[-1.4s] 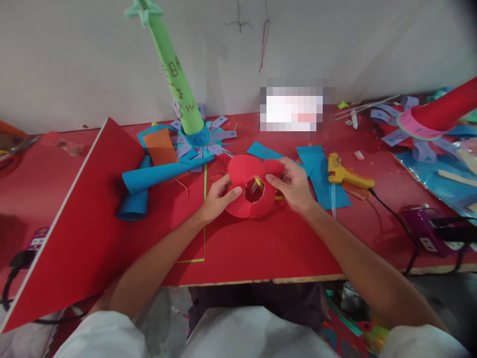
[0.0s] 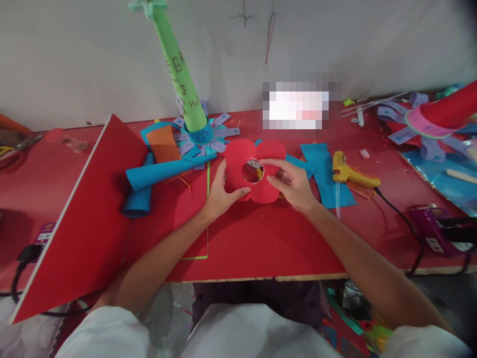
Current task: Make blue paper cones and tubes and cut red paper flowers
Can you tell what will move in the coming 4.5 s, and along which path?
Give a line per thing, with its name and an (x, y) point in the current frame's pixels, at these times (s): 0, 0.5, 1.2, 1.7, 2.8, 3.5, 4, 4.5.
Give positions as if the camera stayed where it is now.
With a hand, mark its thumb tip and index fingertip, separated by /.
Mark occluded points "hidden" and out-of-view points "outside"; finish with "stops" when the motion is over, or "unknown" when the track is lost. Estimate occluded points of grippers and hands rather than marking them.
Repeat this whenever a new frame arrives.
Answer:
red paper flower: (253, 171) (256, 173) (254, 182) (254, 182) (261, 170) (280, 159) (299, 94) (246, 155)
long blue paper cone: (163, 171) (163, 171) (163, 171) (163, 171) (162, 170) (238, 153) (241, 164) (243, 141)
left hand: (251, 189)/(234, 157) (250, 190)/(234, 156) (246, 184)/(248, 167) (244, 184)/(247, 164) (207, 164)/(206, 147) (238, 151)/(230, 134) (254, 165)/(248, 150) (250, 196)/(252, 177)
right hand: (265, 176)/(259, 164) (261, 184)/(255, 163) (262, 190)/(251, 162) (260, 190)/(251, 162) (266, 174)/(265, 153) (279, 163)/(281, 139) (337, 61)/outside (256, 159)/(250, 124)

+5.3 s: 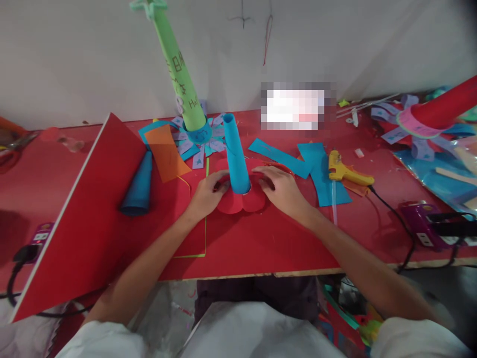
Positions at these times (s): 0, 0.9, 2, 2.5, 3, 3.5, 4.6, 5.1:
red paper flower: (241, 193) (242, 195) (243, 193) (241, 191) (242, 190) (259, 193) (251, 190) (249, 186)
long blue paper cone: (236, 157) (241, 158) (250, 191) (300, 176) (317, 149) (275, 169) (247, 167) (253, 172)
left hand: (228, 184)/(236, 174) (232, 193)/(235, 179) (238, 193)/(242, 177) (239, 195)/(242, 176) (222, 179)/(222, 160) (239, 191)/(236, 194) (226, 188)/(221, 199) (227, 189)/(229, 185)
right hand: (261, 180)/(249, 172) (258, 184)/(250, 178) (246, 203)/(242, 179) (254, 197)/(252, 168) (280, 174)/(269, 156) (285, 158)/(271, 169) (268, 204)/(269, 182) (259, 195)/(261, 180)

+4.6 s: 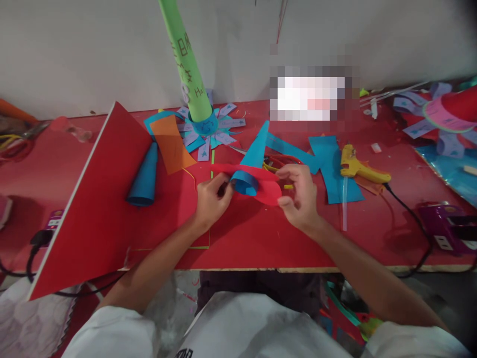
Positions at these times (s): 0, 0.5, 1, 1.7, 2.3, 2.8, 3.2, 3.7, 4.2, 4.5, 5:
red paper flower: (257, 184) (255, 180) (254, 183) (253, 180) (251, 167) (285, 146) (303, 148) (278, 176) (269, 179) (277, 168) (267, 174)
long blue paper cone: (253, 159) (260, 165) (252, 167) (252, 164) (254, 170) (247, 179) (193, 140) (202, 166) (195, 160) stops
left hand: (231, 181)/(226, 193) (232, 182)/(234, 178) (227, 183)/(234, 177) (227, 182)/(231, 179) (227, 188)/(240, 174) (220, 181)/(226, 174) (170, 150)/(169, 146) (228, 176)/(223, 154) (248, 186)/(243, 179) (230, 171)/(231, 163) (249, 190)/(250, 174)
right hand: (275, 198)/(276, 176) (265, 189)/(268, 174) (261, 195)/(245, 193) (261, 192)/(242, 178) (265, 187)/(246, 169) (290, 165)/(285, 141) (306, 155)/(325, 121) (289, 166)/(293, 127) (280, 172)/(283, 141) (282, 167)/(281, 159) (275, 172)/(273, 164)

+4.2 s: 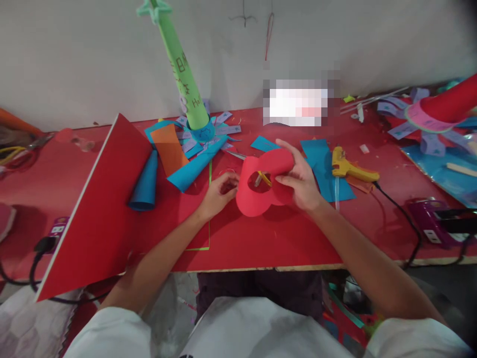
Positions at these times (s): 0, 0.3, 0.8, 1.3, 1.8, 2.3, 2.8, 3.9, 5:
red paper flower: (263, 181) (271, 170) (262, 176) (256, 173) (249, 182) (245, 183) (251, 184) (243, 192) (247, 194)
left hand: (244, 188)/(239, 182) (227, 174)/(228, 167) (245, 192)/(246, 177) (235, 182)/(232, 172) (220, 174)/(220, 176) (233, 178)/(222, 157) (249, 194)/(240, 190) (250, 194)/(247, 184) (244, 190)/(245, 187)
right hand: (272, 174)/(275, 145) (275, 169)/(274, 161) (268, 173)/(266, 166) (270, 170)/(268, 165) (273, 173)/(267, 176) (265, 177)/(262, 178) (256, 183)/(260, 179) (249, 191)/(249, 196) (253, 189)/(253, 195)

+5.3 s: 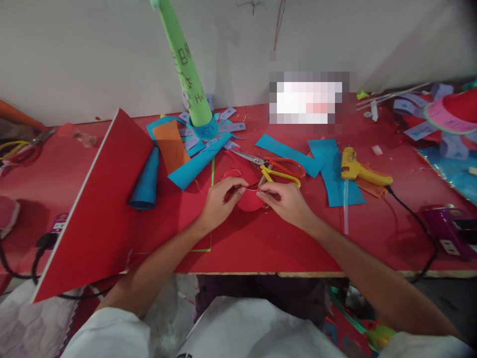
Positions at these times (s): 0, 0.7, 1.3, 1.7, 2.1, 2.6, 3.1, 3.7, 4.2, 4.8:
red paper flower: (250, 197) (252, 199) (254, 197) (255, 198) (253, 197) (245, 188) (249, 185) (275, 137) (245, 86) (254, 103)
red and yellow scissors: (265, 166) (265, 166) (265, 166) (265, 166) (265, 166) (265, 166) (265, 166) (269, 168) (278, 153) (287, 171)
left hand: (244, 189)/(247, 187) (250, 191)/(248, 193) (250, 191)/(248, 192) (248, 191)/(246, 194) (244, 190)/(248, 193) (244, 185)/(236, 191) (251, 192)/(251, 191) (281, 154)/(266, 158) (258, 111)/(245, 124) (267, 128)/(248, 140)
right hand: (256, 192)/(258, 200) (255, 192)/(254, 191) (258, 188)/(256, 193) (257, 190)/(257, 192) (258, 190)/(257, 197) (252, 190)/(260, 196) (256, 187)/(264, 196) (282, 175)/(280, 162) (278, 168)/(282, 159) (292, 191)/(263, 188)

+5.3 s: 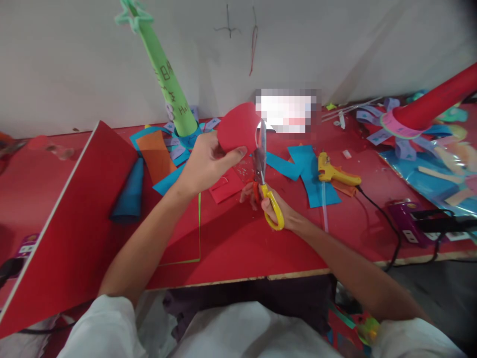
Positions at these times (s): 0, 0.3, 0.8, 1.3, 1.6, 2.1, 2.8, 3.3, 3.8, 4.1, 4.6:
red paper flower: (238, 128) (236, 128) (235, 128) (227, 133) (226, 129) (228, 130) (229, 130) (228, 130) (232, 135) (241, 143) (231, 143)
left hand: (249, 149)/(236, 156) (248, 152)/(233, 157) (247, 150)/(234, 157) (242, 145)/(226, 154) (240, 141)/(222, 153) (242, 142)/(224, 154) (243, 142)/(220, 156) (247, 140)/(227, 155) (250, 142)/(234, 157) (258, 150)/(238, 164) (242, 149)/(221, 155)
right hand: (260, 197)/(244, 198) (262, 198)/(249, 194) (265, 199)/(256, 196) (261, 202)/(256, 199) (261, 204)/(247, 199) (262, 202)/(248, 198) (263, 200)/(252, 198) (254, 199)/(251, 198) stops

